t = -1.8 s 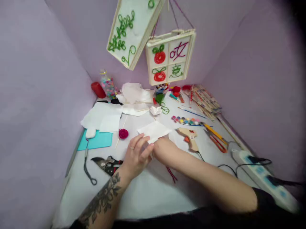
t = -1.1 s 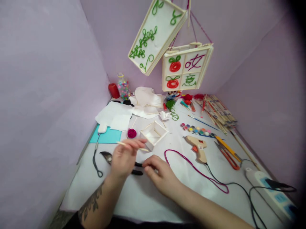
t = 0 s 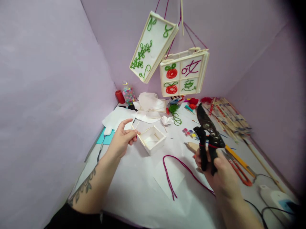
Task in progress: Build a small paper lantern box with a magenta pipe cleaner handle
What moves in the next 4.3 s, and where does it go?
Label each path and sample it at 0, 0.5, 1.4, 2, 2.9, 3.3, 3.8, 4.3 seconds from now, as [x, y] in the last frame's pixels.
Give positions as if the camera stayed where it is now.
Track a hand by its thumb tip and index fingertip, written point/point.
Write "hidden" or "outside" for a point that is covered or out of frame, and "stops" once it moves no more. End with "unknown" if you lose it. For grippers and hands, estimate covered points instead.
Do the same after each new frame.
short wooden stick: [139, 135] [148, 133] [153, 139] [153, 140] [154, 140] [154, 138] [149, 127] [154, 134]
black pruning shears: [208, 138] [212, 139] [218, 142] [214, 142] [192, 153] [183, 173] [176, 162] [172, 156]
left hand: [139, 131]/[134, 123] [151, 131]/[144, 125] [150, 134]/[148, 128] [150, 135]/[149, 129] [150, 135]/[148, 130] [150, 135]/[148, 130] [147, 125]/[142, 122] [155, 134]/[152, 133]

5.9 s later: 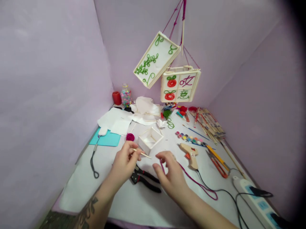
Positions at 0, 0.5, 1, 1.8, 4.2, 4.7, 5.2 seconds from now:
short wooden stick: [142, 153] [154, 133] [149, 134] [150, 135] hidden hidden hidden
left hand: [140, 149]/[138, 149] [142, 138]/[137, 131] [151, 151]/[138, 128] [154, 151]/[138, 129] [152, 148]/[139, 131] [150, 148]/[142, 134] [151, 148]/[138, 132]
right hand: [152, 165]/[151, 160] [156, 139]/[156, 141] [152, 137]/[151, 139] [153, 138]/[152, 138] unknown

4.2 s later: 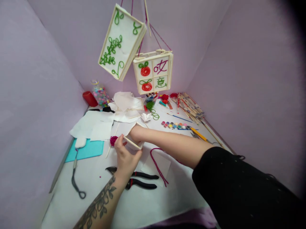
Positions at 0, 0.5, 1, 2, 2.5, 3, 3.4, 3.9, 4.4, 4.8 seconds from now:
short wooden stick: hidden hidden hidden [170, 174] [160, 160] [167, 188] [151, 156] [156, 152] [159, 158] [153, 161]
long magenta cord: [153, 156] [153, 156] [153, 156] [153, 156] [181, 163] [178, 190] [153, 165] [157, 170] [156, 172] [155, 172]
left hand: [140, 148]/[121, 134] [138, 148]/[124, 137] [139, 148]/[120, 136] [169, 179]/[169, 182] [163, 165]/[162, 164] [177, 190]/[174, 189] [151, 156]/[151, 150] [157, 157]/[156, 161] [152, 157]/[153, 161] [147, 155]/[146, 153]

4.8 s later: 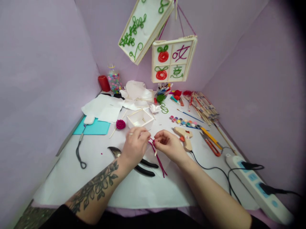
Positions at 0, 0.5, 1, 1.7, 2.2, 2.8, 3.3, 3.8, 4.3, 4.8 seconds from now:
short wooden stick: [155, 147] [157, 139] [152, 137] [145, 134] [147, 134] [147, 130] [156, 138] [159, 136] stops
long magenta cord: [156, 154] [157, 155] [156, 144] [156, 142] [180, 156] [180, 173] [161, 157] [162, 156] [161, 156] [164, 158]
left hand: [150, 139]/[149, 138] [159, 142]/[156, 147] [153, 140]/[153, 141] [147, 138]/[148, 138] [145, 135]/[146, 138] [142, 133]/[142, 132] [150, 142]/[151, 143] [155, 140]/[150, 140] [157, 139]/[151, 140] [160, 147]/[156, 135]
right hand: [154, 143]/[155, 139] [159, 138]/[162, 137] [172, 142]/[172, 138] [181, 152]/[167, 162] [211, 193]/[200, 200] [234, 207]/[207, 181] [151, 140]/[153, 141] [158, 138]/[157, 137] [158, 137]/[160, 139] [160, 140]/[161, 141]

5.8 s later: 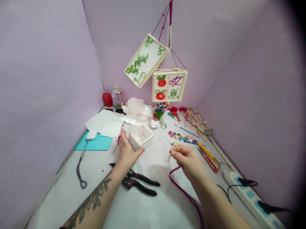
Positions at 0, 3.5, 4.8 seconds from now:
short wooden stick: [171, 151] hidden [162, 164]
long magenta cord: [180, 187] [182, 196] [174, 188]
left hand: [142, 147]/[122, 128] [145, 151]/[138, 134] [159, 161]/[161, 159]
right hand: [170, 151]/[172, 154] [137, 139]/[137, 138] [162, 164]/[163, 169]

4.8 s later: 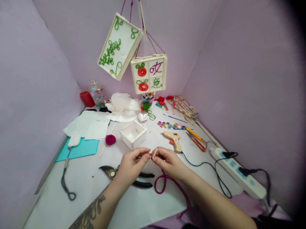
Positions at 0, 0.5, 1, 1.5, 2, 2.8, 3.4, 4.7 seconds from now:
short wooden stick: [152, 158] [152, 157] [152, 158] [152, 158] [143, 148] [145, 154] [146, 156] [141, 149]
long magenta cord: [166, 178] [166, 178] [165, 178] [165, 179] [163, 179] [159, 180] [158, 174] [157, 175]
beige hot glue gun: [173, 139] [173, 139] [173, 139] [173, 139] [172, 138] [162, 143] [158, 145] [159, 145]
left hand: [149, 155]/[151, 152] [155, 159]/[152, 149] [155, 158]/[152, 149] [155, 158]/[153, 148] [146, 149]/[147, 152] [144, 152]/[142, 162] [146, 152]/[144, 162] [139, 148]/[139, 157]
right hand: [152, 157]/[154, 162] [151, 156]/[154, 159] [151, 156]/[152, 159] [151, 156]/[152, 159] [172, 142]/[179, 147] [164, 146]/[160, 149] [161, 148]/[158, 154] [161, 150]/[158, 155]

